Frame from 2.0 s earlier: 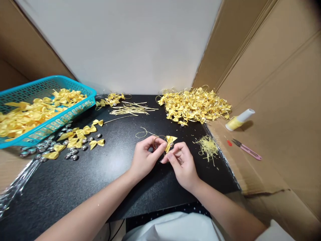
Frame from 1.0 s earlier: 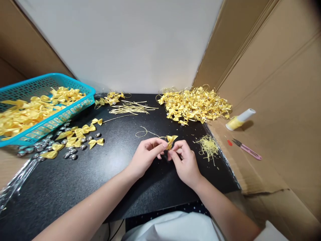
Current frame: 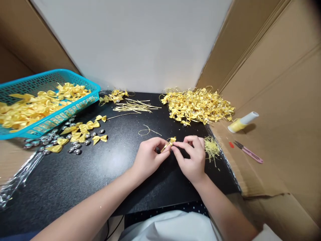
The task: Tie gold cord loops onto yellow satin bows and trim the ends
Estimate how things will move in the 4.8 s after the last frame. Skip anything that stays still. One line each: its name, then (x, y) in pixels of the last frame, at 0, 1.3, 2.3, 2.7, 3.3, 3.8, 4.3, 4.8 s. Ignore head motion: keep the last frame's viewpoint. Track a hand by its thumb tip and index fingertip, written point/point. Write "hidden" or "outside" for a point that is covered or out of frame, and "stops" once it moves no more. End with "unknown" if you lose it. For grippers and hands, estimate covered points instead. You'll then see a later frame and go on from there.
yellow satin bow with bell: (170, 143) (173, 150) (171, 149) (170, 148) (174, 149) (175, 153) (176, 158) (174, 157)
gold cord: (165, 147) (169, 142) (181, 138) (182, 135) (172, 128) (181, 134) stops
left hand: (169, 147)/(168, 150) (173, 150)/(169, 154) (167, 152)/(165, 154) (166, 152)/(164, 153) (173, 149)/(171, 147) (174, 151)/(173, 153) (177, 157)/(173, 158) (174, 159)/(171, 159)
right hand: (175, 146)/(173, 145) (186, 132)/(187, 138) (200, 111)/(200, 116) (210, 93)/(211, 99) (191, 118)/(192, 106) (196, 110)/(199, 100) (190, 112)/(190, 107) (192, 107)/(192, 106)

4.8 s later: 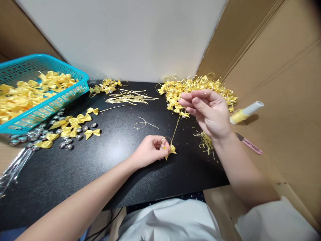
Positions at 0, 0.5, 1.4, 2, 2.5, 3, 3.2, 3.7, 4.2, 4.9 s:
yellow satin bow with bell: (171, 151) (171, 147) (168, 148) (166, 145) (174, 124) (153, 146) (157, 145) (166, 145) (164, 135) (159, 148)
gold cord: (176, 128) (184, 128) (185, 130) (179, 128) (175, 115) (156, 134) (157, 138) (163, 134) (162, 129) (161, 138)
left hand: (171, 153)/(168, 153) (170, 146)/(167, 148) (171, 149)/(169, 150) (169, 145)/(164, 149) (164, 132)/(164, 118) (150, 116)/(152, 120) (163, 128)/(166, 127) (163, 128)/(165, 135) (161, 130)/(160, 141) (163, 132)/(156, 144)
right hand: (190, 96)/(190, 96) (209, 91)/(207, 91) (216, 97)/(212, 97) (203, 96)/(201, 97) (179, 112)/(178, 111) (162, 129)/(159, 130) (160, 132)/(158, 132) (162, 130)/(159, 129) (165, 125)/(167, 128) (164, 130)/(162, 133)

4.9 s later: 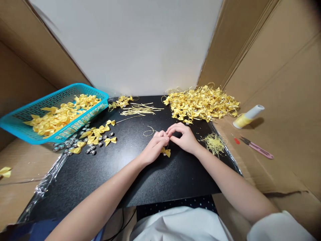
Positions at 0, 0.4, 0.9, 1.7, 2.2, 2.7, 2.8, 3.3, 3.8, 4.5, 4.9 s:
gold cord: (167, 143) (167, 141) (167, 140) (169, 139) (168, 140) (169, 138) (168, 137) (168, 139) (170, 134) (171, 135) (173, 135)
left hand: (169, 138)/(163, 149) (166, 134)/(162, 146) (165, 134)/(166, 146) (166, 142)/(169, 142) (168, 142)/(171, 136) (166, 146)/(168, 148) (165, 147)/(167, 148) (168, 142)/(168, 143) (165, 146)/(167, 146) (166, 139)/(170, 137) (168, 140)/(172, 137)
right hand: (169, 136)/(168, 138) (166, 138)/(164, 135) (165, 133)/(167, 136) (172, 126)/(174, 121) (170, 130)/(171, 127) (173, 127)/(175, 123) (173, 126)/(175, 123) (171, 129)/(173, 125) (181, 117)/(184, 116) stops

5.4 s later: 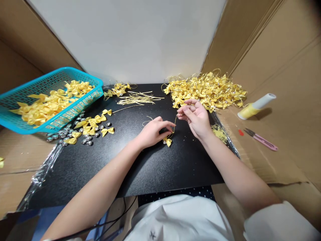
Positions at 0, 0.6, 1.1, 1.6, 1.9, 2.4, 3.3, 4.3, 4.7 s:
gold cord: (175, 125) (174, 123) (173, 122) (169, 122) (167, 124) stops
left hand: (171, 132)/(176, 128) (173, 135)/(174, 132) (172, 131)/(172, 133) (170, 126)/(168, 129) (169, 128)/(167, 124) (167, 128)/(165, 123) (167, 128)/(166, 126) (165, 129)/(164, 132) (165, 129)/(165, 133)
right hand: (183, 106)/(186, 104) (182, 107)/(185, 104) (184, 105)/(187, 103) (171, 125)/(173, 128) (166, 130)/(168, 131) stops

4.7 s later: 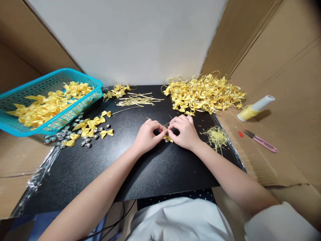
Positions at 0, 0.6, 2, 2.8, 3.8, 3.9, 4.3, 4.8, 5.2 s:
right hand: (169, 130)/(170, 133) (169, 130)/(171, 134) (168, 131)/(170, 131) (168, 130)/(169, 133) (168, 129)/(164, 127) (167, 129)/(166, 130) (171, 122)/(170, 124) (168, 123)/(167, 125) (174, 116)/(174, 120)

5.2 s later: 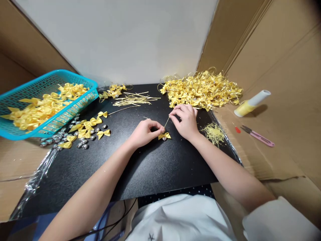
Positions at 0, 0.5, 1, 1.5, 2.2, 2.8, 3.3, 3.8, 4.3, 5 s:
yellow satin bow with bell: (165, 136) (164, 136) (165, 136) (165, 136) (166, 137) (168, 139) stops
gold cord: (167, 123) (166, 122) (163, 127) (163, 127) (166, 127) (170, 125) (175, 126) stops
pink thread snips: (257, 136) (257, 136) (257, 136) (257, 136) (257, 136) (257, 136) (257, 135) (248, 128) (182, 139) (182, 139)
left hand: (164, 130)/(163, 133) (162, 130)/(163, 134) (164, 130)/(161, 134) (163, 131)/(160, 135) (164, 133)/(161, 137) (167, 137)/(163, 141) (168, 138)/(163, 137) (170, 141)/(172, 141) (170, 143)/(173, 139) (171, 143)/(173, 138)
right hand: (171, 114)/(170, 118) (172, 115)/(172, 117) (166, 126)/(162, 125) (165, 127)/(165, 129) (169, 121)/(169, 123) (172, 117)/(171, 116) (253, 137)/(255, 135) (250, 129)/(244, 129) (181, 139)/(183, 144) (179, 138)/(181, 143)

